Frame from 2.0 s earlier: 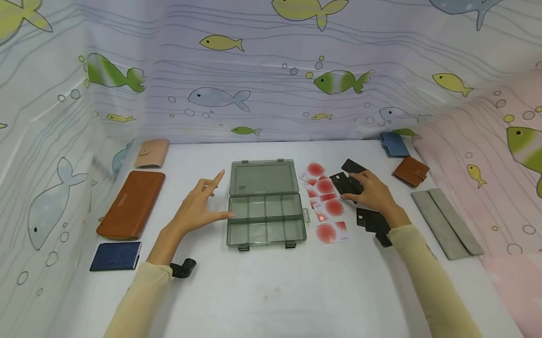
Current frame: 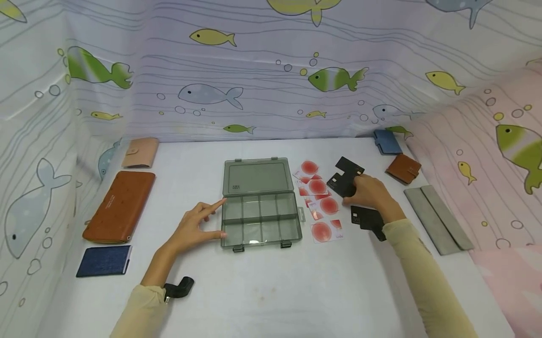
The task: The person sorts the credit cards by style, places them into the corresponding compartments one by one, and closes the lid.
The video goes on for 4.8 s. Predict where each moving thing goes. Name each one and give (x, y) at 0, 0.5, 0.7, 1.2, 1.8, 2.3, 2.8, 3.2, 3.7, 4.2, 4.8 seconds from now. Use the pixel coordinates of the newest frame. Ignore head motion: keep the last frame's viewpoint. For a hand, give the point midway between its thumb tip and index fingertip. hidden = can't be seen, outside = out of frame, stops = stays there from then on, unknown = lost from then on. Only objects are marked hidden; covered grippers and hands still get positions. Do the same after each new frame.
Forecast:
black credit card: (341, 185) (327, 187) (319, 188) (290, 193) (257, 204) (247, 208) (239, 208) (242, 211) stops
right hand: (345, 195) (333, 195) (324, 195) (297, 197) (266, 208) (253, 210) (245, 211) (240, 209) (262, 201) (326, 198) (370, 223)

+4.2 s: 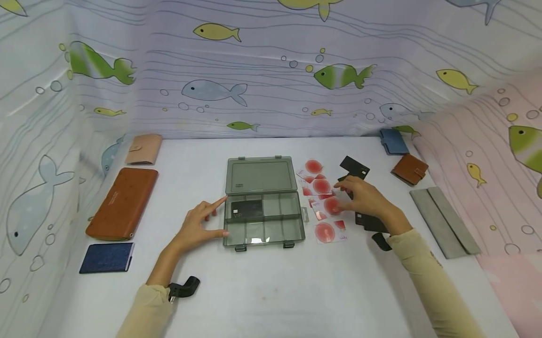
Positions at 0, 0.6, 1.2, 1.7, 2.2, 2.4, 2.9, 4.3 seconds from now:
black credit card: (376, 225) (380, 222) (383, 224) (379, 223) (349, 216) (337, 212) (301, 203) (280, 207)
right hand: (330, 199) (375, 224) (384, 229) (378, 229) (350, 222) (338, 216) (304, 205) (318, 209)

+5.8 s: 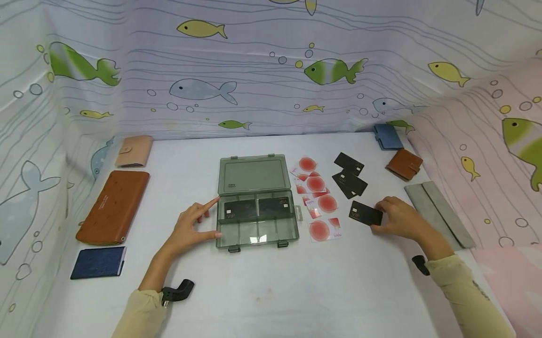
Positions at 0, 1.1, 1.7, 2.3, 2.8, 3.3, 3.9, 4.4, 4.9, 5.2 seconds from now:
black credit card: (367, 214) (325, 204) (280, 202) (258, 204) (248, 206) (238, 210) stops
right hand: (372, 221) (331, 209) (287, 205) (263, 206) (253, 208) (238, 208) (267, 194) (324, 185) (353, 187) (356, 189)

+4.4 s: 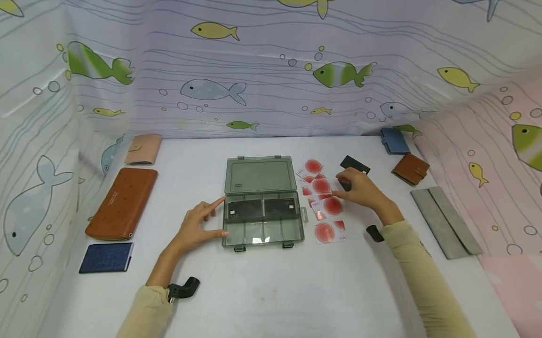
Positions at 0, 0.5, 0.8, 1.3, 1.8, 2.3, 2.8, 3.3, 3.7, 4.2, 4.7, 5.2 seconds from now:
black credit card: (360, 185) (360, 185) (360, 185) (360, 185) (359, 186) (343, 189) (314, 195) (290, 202) (285, 203) (279, 207) stops
right hand: (331, 187) (359, 190) (362, 192) (361, 193) (362, 195) (347, 198) (318, 203) (297, 205) (293, 205) (288, 200) (329, 188) (351, 192)

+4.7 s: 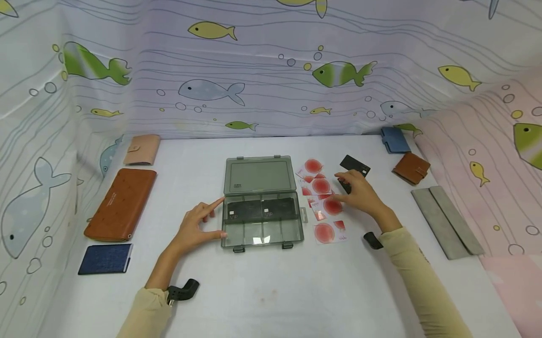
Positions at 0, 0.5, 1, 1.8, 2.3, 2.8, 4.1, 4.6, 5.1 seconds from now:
black credit card: (346, 185) (353, 186) (350, 187) (347, 186) (348, 187) (346, 185) (291, 194) (280, 199) (265, 202)
right hand: (328, 188) (351, 192) (354, 196) (353, 195) (356, 193) (354, 191) (302, 197) (289, 200) (273, 202)

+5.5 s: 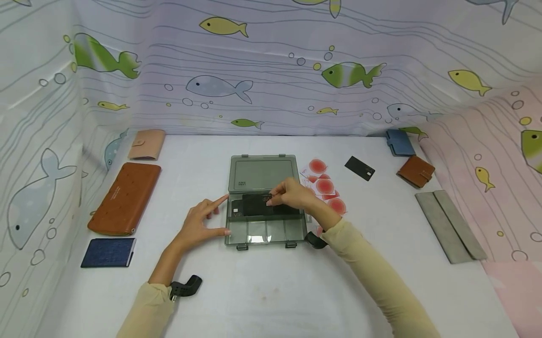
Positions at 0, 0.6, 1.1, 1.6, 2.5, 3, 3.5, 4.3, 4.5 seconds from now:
black credit card: (259, 205) (248, 208) stops
black credit card: (360, 168) (360, 168) (360, 168) (360, 168) (362, 168) (364, 167) (366, 167) (342, 173) (331, 180)
right hand: (262, 202) (253, 206) (280, 193) (339, 173) (367, 174) (369, 174) (370, 174) (346, 180) (337, 186)

